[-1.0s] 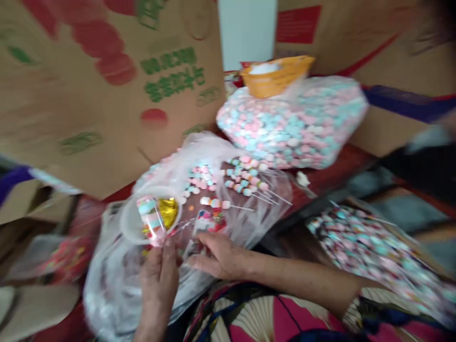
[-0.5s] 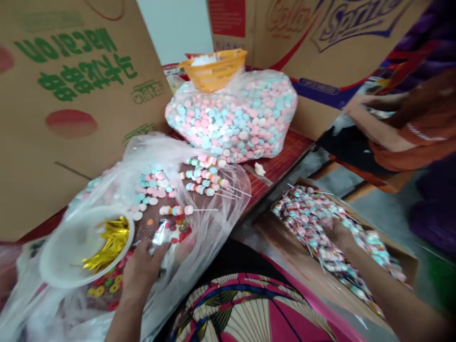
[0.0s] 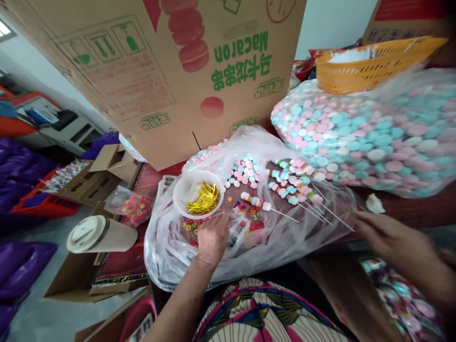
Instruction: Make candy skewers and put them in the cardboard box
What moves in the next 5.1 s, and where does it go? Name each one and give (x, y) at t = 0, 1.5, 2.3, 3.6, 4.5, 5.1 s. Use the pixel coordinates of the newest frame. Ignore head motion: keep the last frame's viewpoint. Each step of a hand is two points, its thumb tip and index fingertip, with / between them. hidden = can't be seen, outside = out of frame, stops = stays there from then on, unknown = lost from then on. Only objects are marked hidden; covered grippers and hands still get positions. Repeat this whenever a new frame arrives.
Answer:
pastel candy skewer: (305, 189) (305, 189) (307, 187) (260, 226) (251, 232) (251, 238)
clear printed candy wrapper: (239, 226) (239, 215) (234, 220) (243, 235) (236, 236) (244, 239)
left hand: (223, 223)/(229, 214) (239, 226)/(237, 230) (225, 221)/(233, 220) (252, 250)/(240, 238) (247, 248)/(238, 245) (252, 255)/(247, 239)

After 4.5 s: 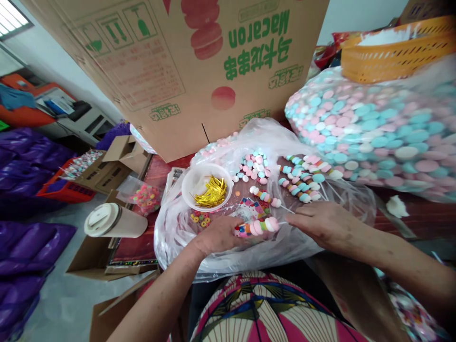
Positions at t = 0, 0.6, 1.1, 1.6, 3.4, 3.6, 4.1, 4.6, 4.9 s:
pastel candy skewer: (259, 227) (259, 233) (250, 226) (250, 223) hidden hidden (177, 265) (197, 241) (203, 240)
clear printed candy wrapper: (244, 230) (251, 233) (247, 227) (257, 222) hidden hidden (187, 257) (206, 235) (210, 235)
gold twist tie: hidden hidden hidden hidden hidden hidden hidden (216, 211) (227, 208)
left hand: (255, 243)/(245, 239) (260, 250)/(255, 234) (243, 250)/(243, 233) (260, 229)/(260, 231) (226, 249)/(229, 250) (209, 247)/(216, 247) (188, 235)/(194, 237) (201, 214)/(205, 224) (214, 213)/(214, 218)
right hand: (298, 220)/(291, 226) (290, 230)/(280, 234) (281, 220)/(278, 228) (276, 210)/(276, 218) (237, 250)/(238, 258) (218, 227)/(223, 236) (221, 189)/(219, 191) (216, 219)/(220, 225) (229, 213)/(234, 219)

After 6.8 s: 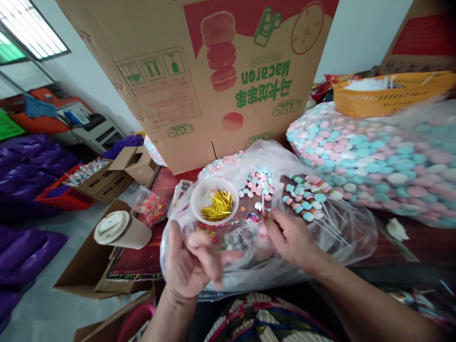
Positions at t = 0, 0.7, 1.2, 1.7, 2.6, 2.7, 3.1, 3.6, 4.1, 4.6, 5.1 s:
pastel candy skewer: (264, 236) (242, 204) hidden hidden hidden hidden hidden hidden hidden hidden hidden
pastel candy skewer: (270, 211) (270, 211) (270, 211) (270, 211) (270, 211) (270, 211) (270, 211) (285, 208) (287, 232) (295, 235) (293, 237)
clear printed candy wrapper: (264, 236) (242, 201) hidden hidden hidden hidden hidden hidden hidden hidden hidden
clear printed candy wrapper: hidden hidden hidden (256, 233) (256, 230) (257, 237) (263, 239) (247, 232) (251, 234) (255, 233) (260, 236)
left hand: (194, 221)/(235, 224) (259, 236)/(256, 234) unknown
right hand: (261, 234)/(260, 245) (255, 242)/(263, 247) unknown

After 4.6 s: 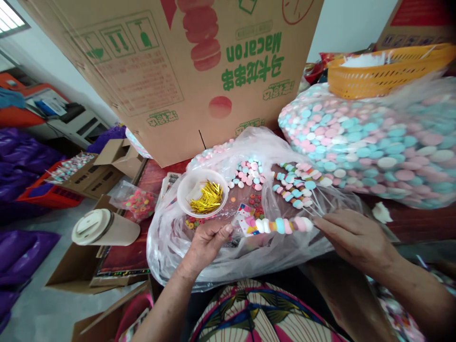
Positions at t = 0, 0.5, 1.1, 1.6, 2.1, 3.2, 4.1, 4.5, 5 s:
pastel candy skewer: (281, 225) (280, 228) (263, 238) (256, 235) (250, 231) (245, 239) (245, 234) (243, 238) (241, 228)
clear printed candy wrapper: (242, 226) (245, 230) (253, 237) (252, 235) (250, 231) (243, 240) (247, 233) (244, 237) (241, 227)
left hand: (231, 227)/(232, 239) (234, 229)/(231, 245) (267, 258)/(253, 245) (267, 260)/(260, 215) (247, 236)/(238, 228) (247, 273)/(252, 252) (253, 248)/(258, 232) (247, 233)/(247, 244) (239, 228)/(239, 233)
right hand: (328, 227)/(311, 225) (326, 229)/(308, 227) (295, 234)/(288, 242) (271, 236)/(271, 241) (273, 232)/(275, 240) (279, 217)/(273, 223) (257, 220)/(243, 218) (253, 221)/(238, 217) (239, 230)/(243, 234)

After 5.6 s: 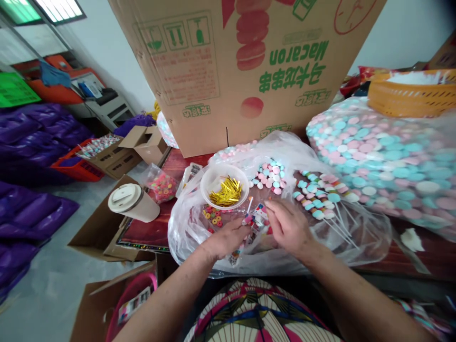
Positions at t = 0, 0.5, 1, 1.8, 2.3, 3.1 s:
pastel candy skewer: (239, 242) (217, 243) (195, 244) (208, 223) (220, 230) (230, 242)
clear printed candy wrapper: (240, 239) (217, 241) (194, 243) (208, 223) (220, 230) (230, 242)
gold twist tie: hidden hidden (225, 192) (224, 185) (223, 209) (232, 220)
left hand: (252, 229)/(256, 238) (238, 248)/(241, 248) (204, 222)/(205, 226) (212, 197)/(213, 203) (222, 212)/(224, 221) (233, 212)/(227, 210)
right hand: (264, 218)/(252, 215) (247, 246)/(252, 256) (225, 199)/(229, 202) (223, 195)/(220, 199) (225, 211)/(218, 188) (233, 220)/(240, 228)

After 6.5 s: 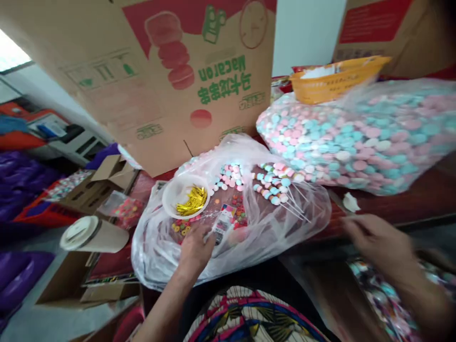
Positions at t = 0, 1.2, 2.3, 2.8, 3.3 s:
clear printed candy wrapper: (222, 226) (223, 214) (225, 210) (218, 213) (208, 215)
left hand: (214, 231)/(213, 228) (217, 218)/(221, 213) (222, 213)/(224, 211) (204, 215)/(208, 213) (191, 217)/(197, 218)

